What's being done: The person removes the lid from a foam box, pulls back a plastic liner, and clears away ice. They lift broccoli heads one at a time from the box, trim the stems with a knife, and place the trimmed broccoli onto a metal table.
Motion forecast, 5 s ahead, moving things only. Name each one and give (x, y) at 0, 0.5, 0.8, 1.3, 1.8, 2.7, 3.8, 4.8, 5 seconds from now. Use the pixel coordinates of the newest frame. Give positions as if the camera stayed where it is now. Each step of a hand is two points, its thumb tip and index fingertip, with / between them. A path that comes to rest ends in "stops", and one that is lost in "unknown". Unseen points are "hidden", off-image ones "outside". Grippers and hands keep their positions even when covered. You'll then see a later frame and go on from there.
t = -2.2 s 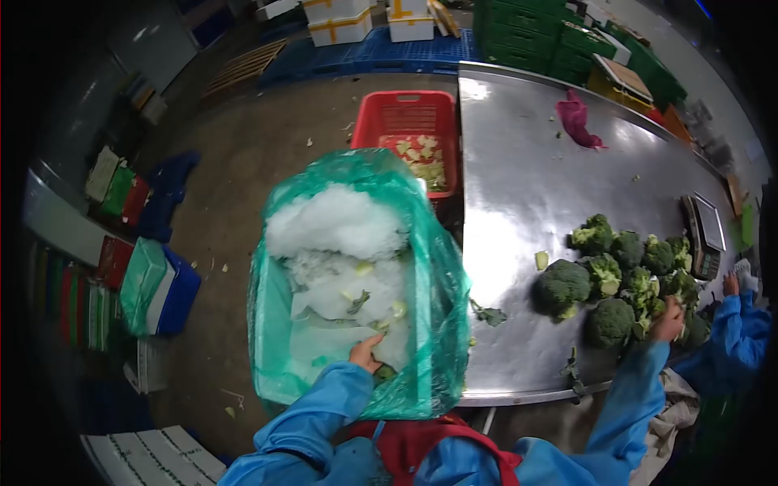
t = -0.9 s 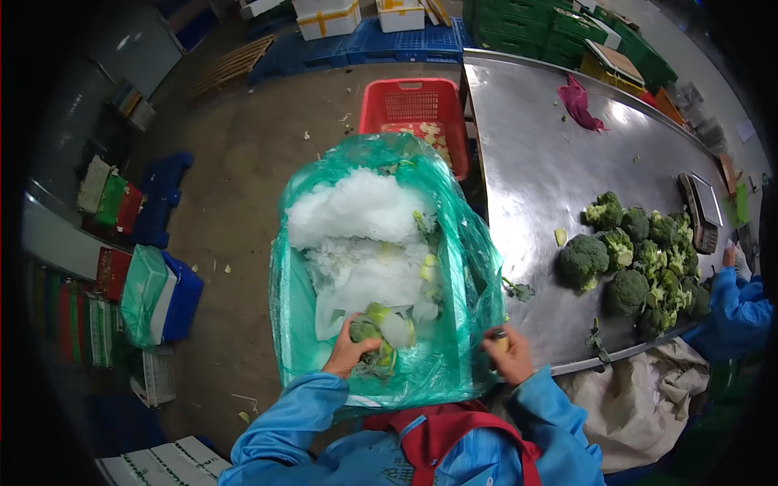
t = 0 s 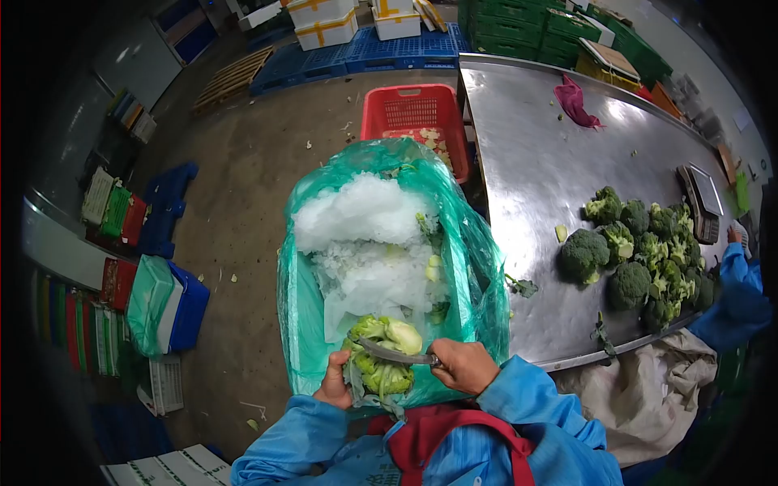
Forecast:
knife with pale handle: (405, 356) (437, 355) (474, 330) (450, 310) (457, 294) (470, 297) hidden (540, 297) (547, 299)
large broccoli head: (382, 352) (380, 365) (354, 378) (363, 342) (408, 347) (362, 320) hidden hidden hidden
translucent white paper sheet: (371, 295) (371, 295) (371, 295) (371, 295) (371, 295) (371, 295) (378, 287) (343, 275) (358, 289)
left hand: (346, 347)/(379, 340) (345, 368)/(372, 355) (317, 375)/(357, 352) (371, 377)/(335, 319) (408, 380)/(390, 327) (360, 338)/(339, 310) (389, 317)/(375, 312) (328, 319)/(326, 323) (379, 307)/(370, 308)
right hand: (436, 364)/(441, 354) (450, 362)/(455, 353) (481, 354)/(483, 345) (432, 330)/(434, 309) (440, 330)/(434, 327) (464, 317)/(463, 304) (701, 267)/(709, 261) (523, 313)/(526, 304) (529, 320)/(532, 312)

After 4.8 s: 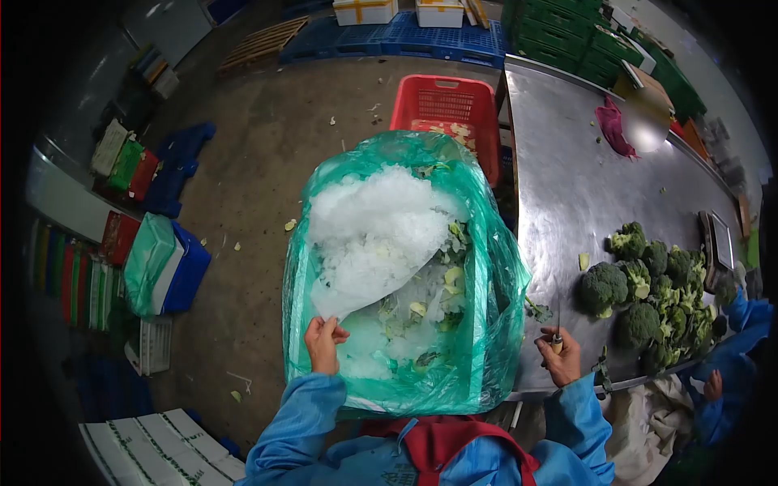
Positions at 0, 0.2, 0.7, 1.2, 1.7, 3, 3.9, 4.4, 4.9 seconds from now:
knife with pale handle: (558, 328) (563, 331) (575, 350) (573, 344) (574, 352) (410, 355) (507, 360) (671, 327) (590, 318)
broccoli head: (450, 292) (450, 292) (450, 292) (451, 280) (439, 320) (381, 348) (491, 339) (648, 299) hidden
translucent white paper sheet: (361, 277) (373, 292) (367, 302) stops
left hand: (336, 317)/(333, 320) (391, 310)/(380, 308) (434, 333)/(442, 309) (451, 311)/(456, 296) (429, 333)/(421, 306) (388, 363)/(348, 335) (422, 351)/(401, 311) (382, 348)/(375, 340) (359, 320)/(347, 314)
right hand: (539, 342)/(542, 333) (543, 349)/(546, 341) (554, 369)/(558, 362) (551, 365)/(554, 357) (551, 371)/(553, 364) (440, 377)/(443, 368) (513, 343)/(493, 341) (664, 323)/(654, 326) (713, 289)/(713, 289)

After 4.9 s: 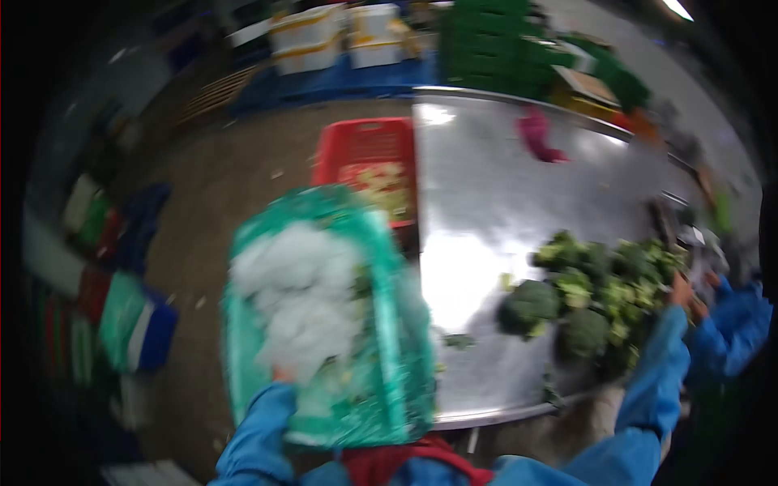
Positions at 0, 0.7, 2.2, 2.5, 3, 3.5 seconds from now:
knife with pale handle: (488, 346) (321, 331) (359, 336) (345, 379) (313, 392) (333, 363)
broccoli head: hidden hidden hidden (272, 390) (303, 390) (271, 388)
translucent white paper sheet: (300, 346) (256, 313) (260, 363) stops
left hand: (297, 364)/(287, 360) (269, 301)/(272, 299) (302, 370)/(298, 357) (268, 387)/(266, 377) (294, 394)/(289, 376) (271, 400)/(254, 373)
right hand: (673, 273)/(673, 273) (310, 340)/(319, 309) (347, 357)/(353, 353) (343, 384)/(345, 377) (340, 412)/(342, 403) (338, 393)/(342, 382)

